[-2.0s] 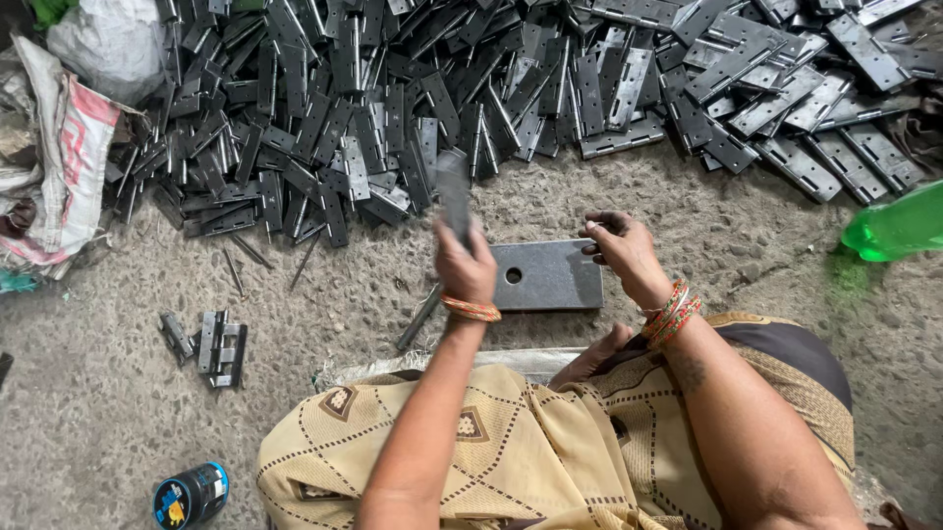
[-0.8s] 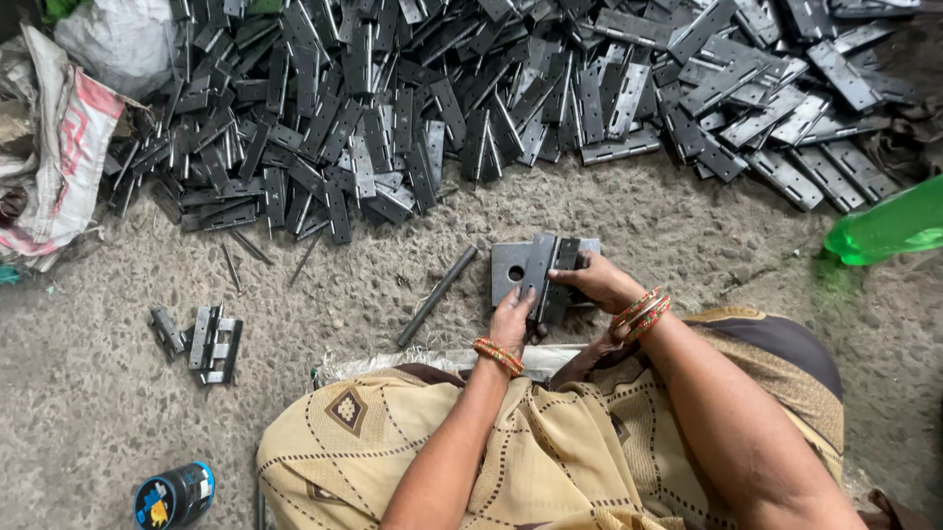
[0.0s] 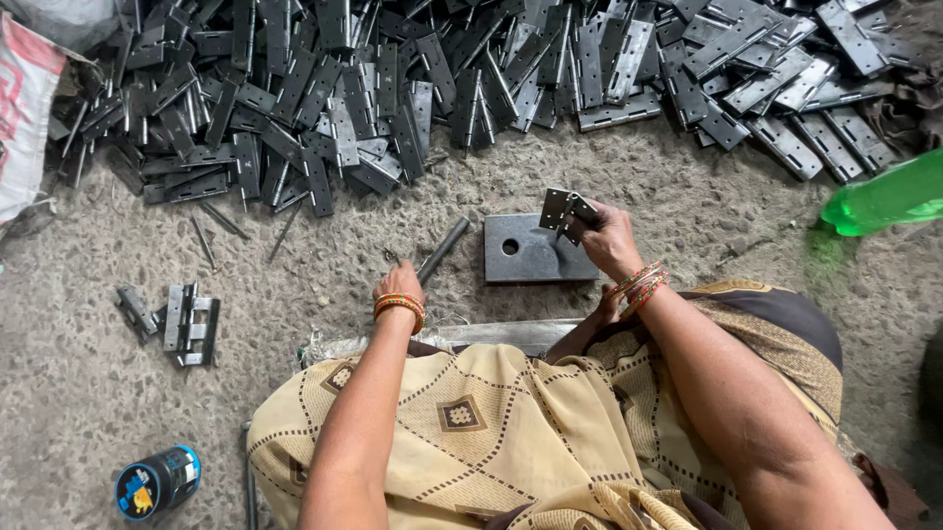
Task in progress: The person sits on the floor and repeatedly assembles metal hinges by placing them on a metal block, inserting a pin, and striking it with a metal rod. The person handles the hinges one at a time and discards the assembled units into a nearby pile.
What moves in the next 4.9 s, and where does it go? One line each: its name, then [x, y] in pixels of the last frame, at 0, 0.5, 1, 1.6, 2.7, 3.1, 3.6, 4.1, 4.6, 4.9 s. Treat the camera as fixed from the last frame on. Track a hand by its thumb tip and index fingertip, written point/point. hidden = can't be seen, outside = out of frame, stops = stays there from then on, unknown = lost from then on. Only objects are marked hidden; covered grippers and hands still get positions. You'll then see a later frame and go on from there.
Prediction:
steel striking rod: [438, 256] [436, 242] [468, 117] [530, 127] [524, 217] [381, 271] [364, 274] stops
steel butt hinge: [567, 215] [566, 209] [565, 206] [570, 208] [560, 211] [563, 224] [571, 226] [559, 210] [569, 202] [583, 198]
steel butt hinge: hidden hidden hidden hidden hidden hidden hidden hidden [418, 195] [373, 163]
left hand: [414, 287]/[405, 274] [427, 264]/[415, 270] [460, 214]/[463, 199] [496, 220]/[489, 195] [506, 253]/[502, 238] [396, 272]/[405, 275] [426, 206]/[399, 194] [419, 176]/[387, 146] [422, 209]/[419, 206] [419, 185]/[389, 172]
right hand: [566, 221]/[564, 213] [565, 217]/[559, 204] [562, 218]/[559, 211] [564, 222]/[554, 204] [568, 225]/[562, 219] [572, 211]/[579, 216] [577, 219]/[584, 225] [573, 224]/[585, 210] [577, 194]/[584, 181] [575, 194]/[575, 183]

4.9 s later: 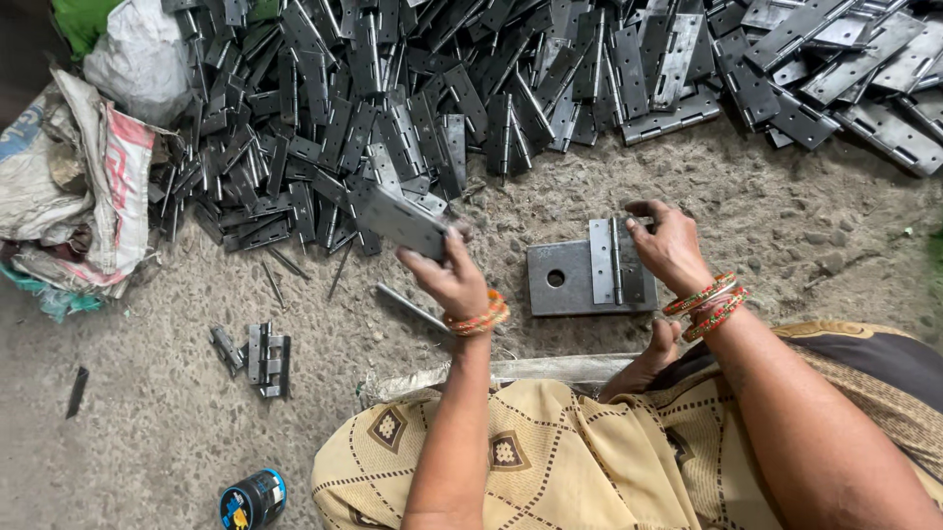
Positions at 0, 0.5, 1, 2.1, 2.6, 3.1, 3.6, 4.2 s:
steel striking rod: [420, 314] [420, 314] [420, 314] [420, 314] [425, 304] [323, 233] [536, 270] [523, 246]
steel butt hinge: [404, 224] [535, 259] [582, 250] [590, 233] [564, 242] [556, 247] [561, 257] [553, 253]
left hand: [451, 239]/[420, 230] [540, 284]/[530, 280] [574, 284]/[573, 276] [475, 281]/[472, 275] [458, 313]/[438, 319] [399, 307]/[385, 275] [531, 303]/[521, 278] [510, 291]/[500, 264]
right hand: [629, 221]/[630, 206] [613, 229]/[615, 216] [576, 250]/[582, 245] [592, 235]/[587, 227] [569, 253]/[556, 230] [566, 256]/[549, 235] [569, 266]/[546, 240] [555, 264]/[540, 241]

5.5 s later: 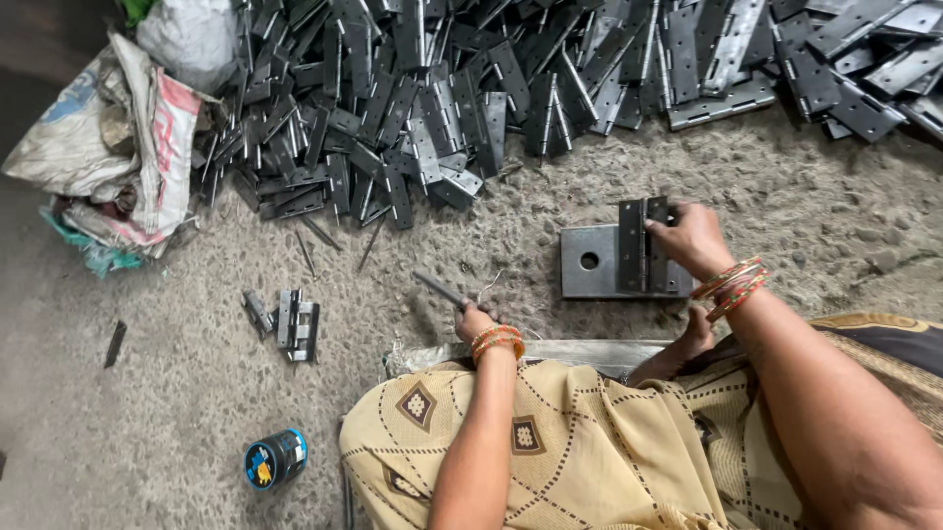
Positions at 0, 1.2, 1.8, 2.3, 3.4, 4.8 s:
steel striking rod: [449, 296] [479, 265] stops
steel butt hinge: [644, 246] [606, 272] [652, 245] [659, 245] [655, 248] [671, 237]
steel butt hinge: [455, 187] [455, 187] [455, 187] [455, 187] [457, 179] [537, 264]
left hand: [463, 297]/[475, 300] [593, 281]/[602, 286] [662, 285]/[636, 269] [659, 294]/[642, 265] [464, 186]/[460, 211] [553, 271]/[560, 263]
right hand: [648, 224]/[662, 218] [616, 251]/[609, 243] [655, 210]/[673, 200] [660, 217]/[678, 194] [655, 214]/[662, 198] [635, 241]/[629, 235]

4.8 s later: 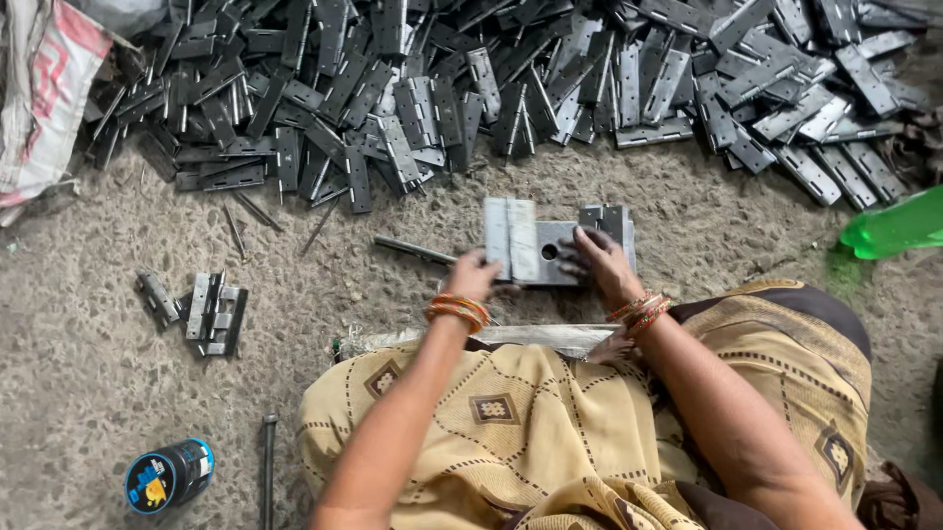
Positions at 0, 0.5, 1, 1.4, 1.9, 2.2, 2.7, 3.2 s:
steel striking rod: [430, 256] [430, 256] [421, 250] [380, 155] [535, 212] [477, 198] [409, 261] [426, 257]
steel butt hinge: [510, 240] [586, 209] [547, 209] [555, 209] [558, 219] [553, 208] [588, 240] [582, 243]
left hand: [498, 262]/[503, 255] [447, 241]/[445, 253] [436, 251]/[437, 264] [409, 205]/[415, 198] [519, 247]/[510, 231] [476, 237]/[474, 230] [427, 267]/[418, 273] [433, 269]/[416, 277]
right hand: [582, 232]/[571, 230] [605, 204]/[611, 200] [551, 224]/[552, 210] [551, 220]/[550, 202] [551, 227]/[545, 207] [551, 221]/[548, 210] [593, 232]/[614, 215] [574, 240]/[626, 216]

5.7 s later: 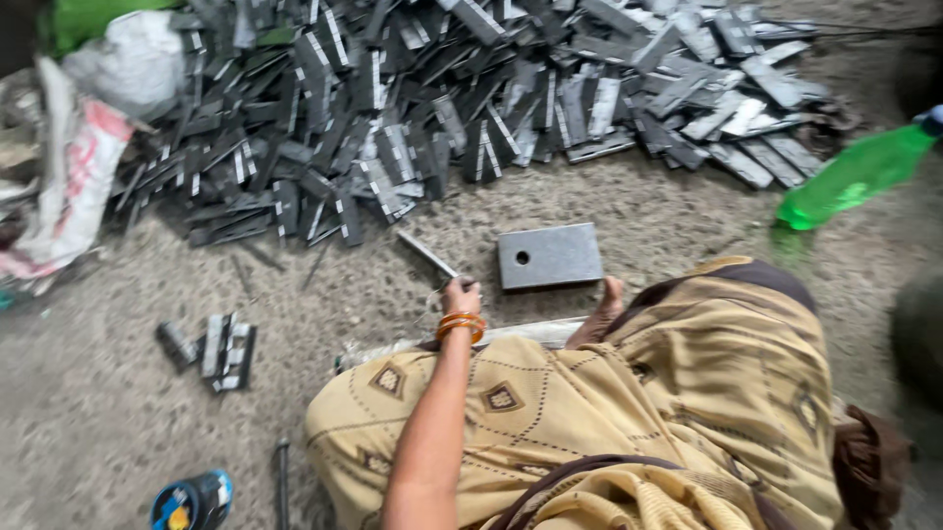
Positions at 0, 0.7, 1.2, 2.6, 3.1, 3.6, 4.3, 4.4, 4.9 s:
steel striking rod: [436, 261] [437, 247] [462, 223] stops
steel butt hinge: hidden hidden hidden [478, 139] [541, 210] [554, 206] [561, 223] stops
steel butt hinge: hidden hidden hidden [458, 152] [458, 152] [458, 152] [458, 152] [455, 148] [452, 200]
left hand: [478, 281]/[472, 277] [488, 267]/[473, 261] [455, 185]/[428, 177] [485, 184]/[466, 177] [531, 247]/[521, 240] [531, 232]/[536, 235] [444, 196]/[423, 183] [443, 194]/[420, 178] [439, 227]/[439, 225]
right hand: [902, 168]/outside [619, 190]/[629, 177] [579, 198]/[581, 189] [559, 212]/[561, 206] [545, 217]/[549, 223] [547, 216]/[538, 215] [558, 228]/[558, 222] [558, 230]/[557, 223] [560, 232]/[576, 219]

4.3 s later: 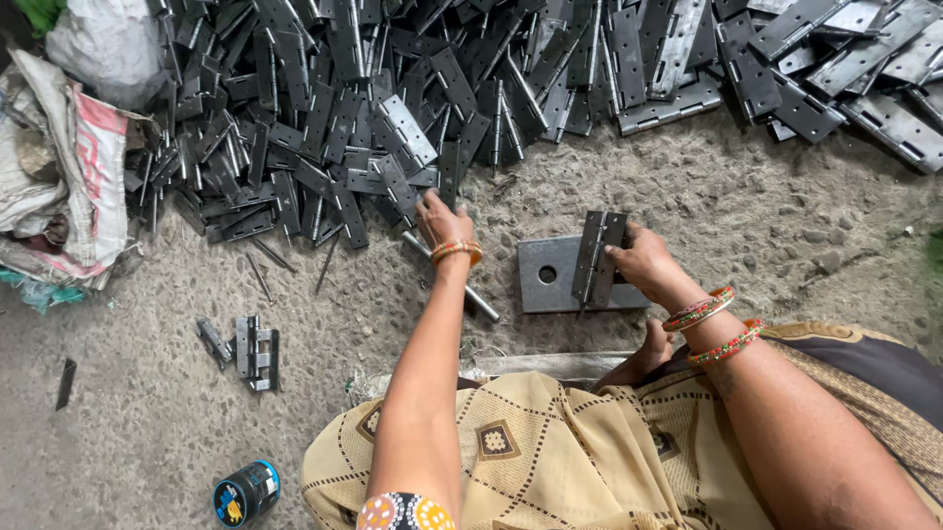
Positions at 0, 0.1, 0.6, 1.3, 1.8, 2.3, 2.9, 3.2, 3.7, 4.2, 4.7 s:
steel butt hinge: [448, 175] [449, 172] [456, 232] [512, 236] [575, 257] [583, 256] [581, 261] [592, 263] [598, 267] [602, 262] [611, 264]
steel butt hinge: [398, 188] [398, 188] [398, 188] [398, 188] [398, 188] [398, 188] [398, 188] [398, 188] [398, 188] [407, 189] [467, 244]
left hand: [463, 207]/[435, 194] [462, 203]/[432, 187] [463, 238]/[465, 233] [511, 261]/[504, 259] [563, 286]/[554, 284] [557, 276]/[567, 275] [554, 270]/[559, 263] [597, 313]/[588, 279] [474, 227]/[452, 214] [427, 215]/[388, 200] [466, 243]/[466, 239]
right hand: [607, 249]/[611, 234] [608, 250]/[611, 235] [611, 250]/[640, 226] [615, 239]/[620, 214] [574, 249]/[584, 244] [571, 262]/[574, 242] [586, 255]/[598, 223] [606, 247]/[622, 220] [608, 245]/[619, 216] [608, 241]/[616, 214] [609, 238]/[613, 213]

